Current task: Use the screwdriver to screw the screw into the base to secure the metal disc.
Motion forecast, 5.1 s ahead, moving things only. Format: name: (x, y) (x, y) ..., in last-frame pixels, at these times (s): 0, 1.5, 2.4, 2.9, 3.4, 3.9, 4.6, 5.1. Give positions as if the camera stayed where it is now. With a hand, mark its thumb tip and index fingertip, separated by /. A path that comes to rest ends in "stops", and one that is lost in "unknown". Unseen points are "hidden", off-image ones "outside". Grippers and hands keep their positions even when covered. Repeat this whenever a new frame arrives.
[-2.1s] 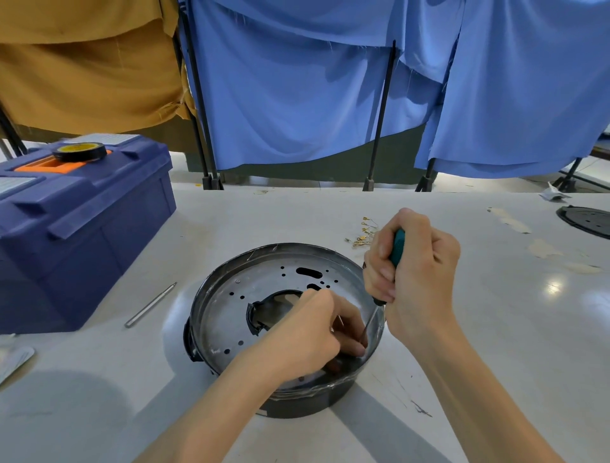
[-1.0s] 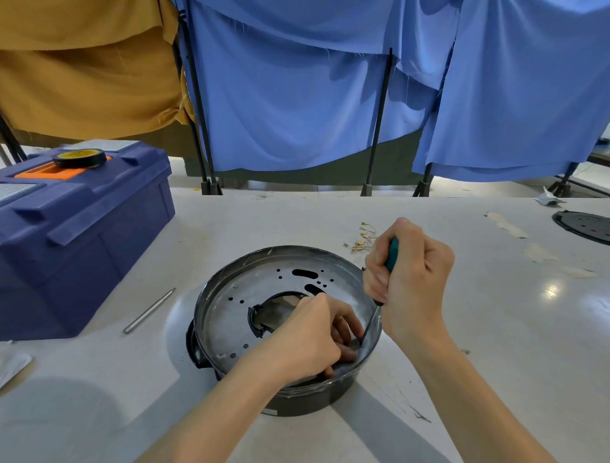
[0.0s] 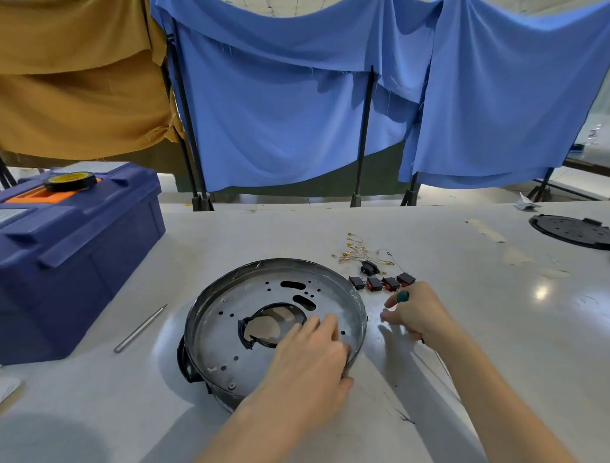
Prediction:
teal-handled screwdriver: (417, 325) (377, 311) (339, 289) (327, 292) (334, 292) (373, 331) (387, 385) (404, 370)
round black base with metal disc: (274, 334) (273, 283) (259, 282) (263, 282) (271, 283) (268, 294) (270, 320) (270, 319)
left hand: (359, 363)/(342, 348) (309, 223)/(304, 244) (276, 213)/(284, 230) (278, 212)/(285, 230) (290, 211)/(295, 229) (320, 243)/(302, 276) (346, 342)/(326, 349) (337, 341)/(318, 353)
right hand: (387, 318)/(392, 313) (350, 258)/(352, 270) (322, 222)/(323, 236) (315, 226)/(311, 232) (329, 224)/(328, 229) (342, 268)/(335, 272) (350, 322)/(349, 338) (370, 317)/(363, 327)

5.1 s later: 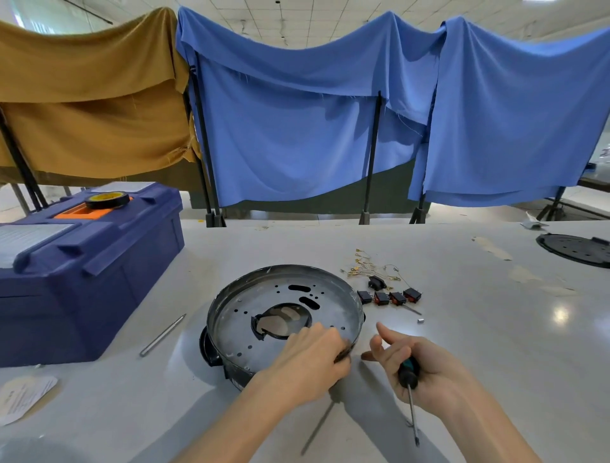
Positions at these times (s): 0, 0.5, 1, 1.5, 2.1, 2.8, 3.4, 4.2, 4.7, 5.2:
teal-handled screwdriver: (408, 377) (404, 312) (400, 307) (384, 315) (384, 315) (353, 315) (361, 308) stops
round black base with metal disc: (284, 327) (284, 327) (287, 344) stops
small screw: hidden (343, 341) (343, 341) (343, 341) (340, 353) (339, 350) (334, 351) (339, 352) stops
left hand: (346, 349)/(327, 359) (340, 343)/(352, 321) (348, 369)/(358, 343) (349, 381)/(357, 350) (350, 381)/(356, 348) (369, 350)/(359, 333) (374, 319)/(375, 310) (365, 319)/(372, 306) (371, 319)/(375, 308) (365, 317)/(369, 306)
right hand: (376, 326)/(370, 336) (395, 260)/(394, 270) (419, 245)/(413, 268) (397, 248)/(390, 278) (396, 244)/(390, 279) (338, 282)/(339, 282) (348, 275)/(357, 262) (357, 272)/(346, 258) (358, 263)/(349, 257) (354, 274)/(349, 255)

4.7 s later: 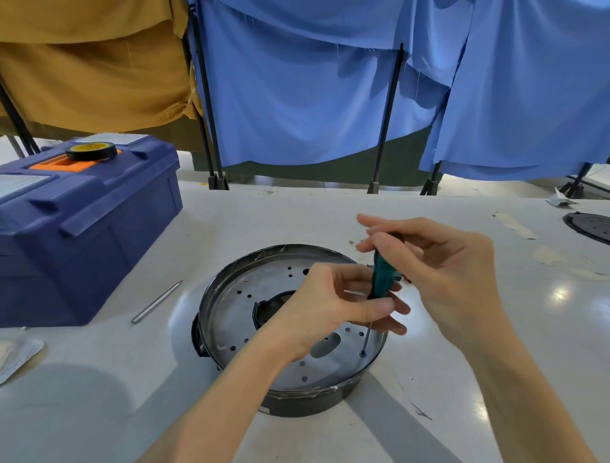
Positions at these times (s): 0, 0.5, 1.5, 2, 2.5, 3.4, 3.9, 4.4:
left hand: (391, 302)/(394, 288) (382, 299)/(388, 285) (388, 304)/(390, 285) (379, 293)/(394, 295) (380, 291)/(400, 300) (374, 298)/(395, 300) (374, 291)/(391, 299) (369, 294)/(389, 299)
right hand: (384, 237)/(371, 229) (377, 250)/(371, 226) (358, 259)/(371, 228) (361, 245)/(397, 237) (367, 238)/(380, 233) (372, 241)/(376, 229) (373, 243)/(359, 224) (370, 245)/(358, 218)

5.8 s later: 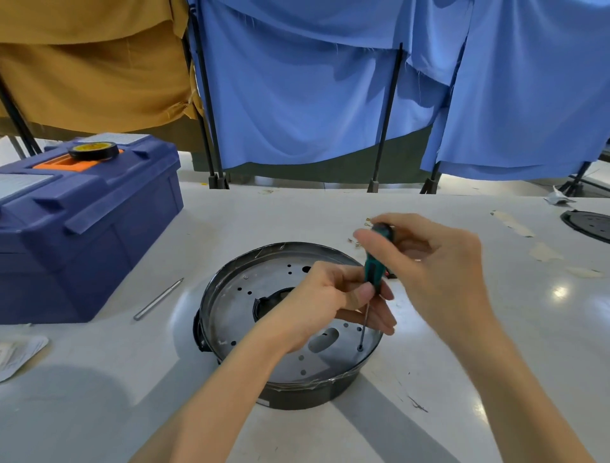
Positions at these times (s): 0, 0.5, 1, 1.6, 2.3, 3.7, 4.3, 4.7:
right hand: (363, 230)/(369, 217) (351, 232)/(360, 225) (363, 232)/(376, 224) (357, 236)/(353, 212) (365, 245)/(354, 226) (362, 228)/(354, 224) (367, 248)/(352, 225) (351, 227)/(351, 233)

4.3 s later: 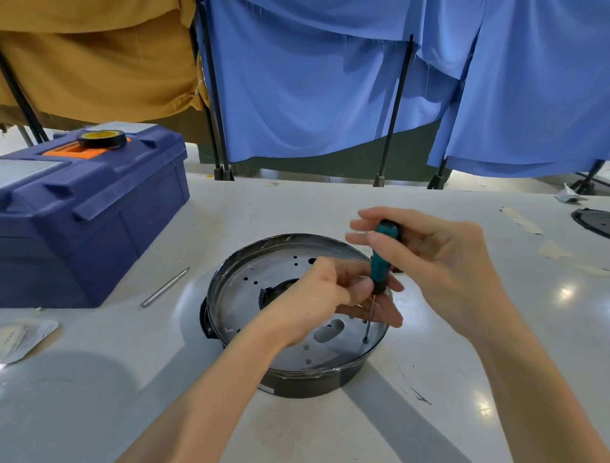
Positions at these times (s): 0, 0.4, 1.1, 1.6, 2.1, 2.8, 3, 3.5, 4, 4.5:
teal-handled screwdriver: (378, 279) (377, 277) (377, 278) (379, 279) (377, 278) (371, 274) (368, 273) (388, 279) (387, 280) (395, 282)
left hand: (372, 283)/(396, 287) (377, 280)/(394, 291) (376, 284)/(396, 283) (375, 287)/(395, 287) (378, 286)/(394, 290) (378, 286)/(387, 277) (373, 280)/(388, 284) (387, 291)/(403, 290) stops
right hand: (376, 238)/(361, 216) (360, 217)/(360, 224) (369, 227)/(360, 227) (369, 237)/(358, 222) (369, 225)/(355, 209) (355, 233)/(360, 226) (351, 224)/(362, 217) (380, 226)/(389, 223) (371, 230)/(391, 232) (387, 221)/(404, 231)

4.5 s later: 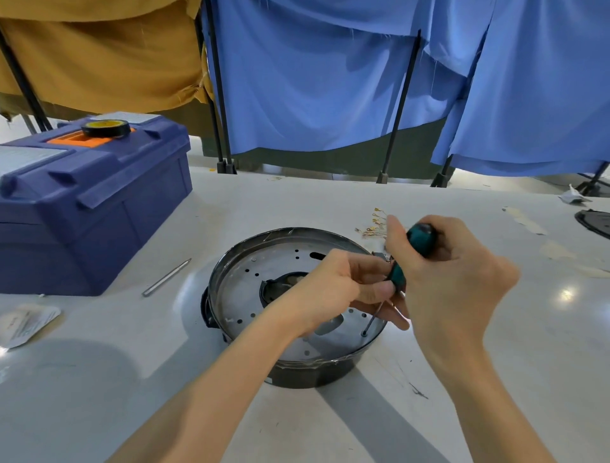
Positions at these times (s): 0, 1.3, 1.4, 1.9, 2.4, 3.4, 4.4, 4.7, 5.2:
teal-handled screwdriver: (396, 277) (386, 276) (388, 277) (384, 269) (384, 272) (384, 272) (385, 273) (397, 275) (394, 274)
left hand: (390, 288)/(408, 285) (383, 286)/(407, 290) (385, 285)/(404, 280) (382, 276)/(398, 279) (382, 284)/(400, 274) (374, 281)/(399, 280) (381, 276)/(400, 284) (392, 285)/(412, 285) (390, 286)/(403, 279)
right hand: (389, 215)/(406, 226) (370, 232)/(364, 226) (370, 226)/(376, 233) (386, 224)/(379, 218) (377, 227)/(374, 222) (386, 237)/(375, 215) (387, 228)/(372, 219) (395, 213)/(405, 228) (384, 214)/(401, 224)

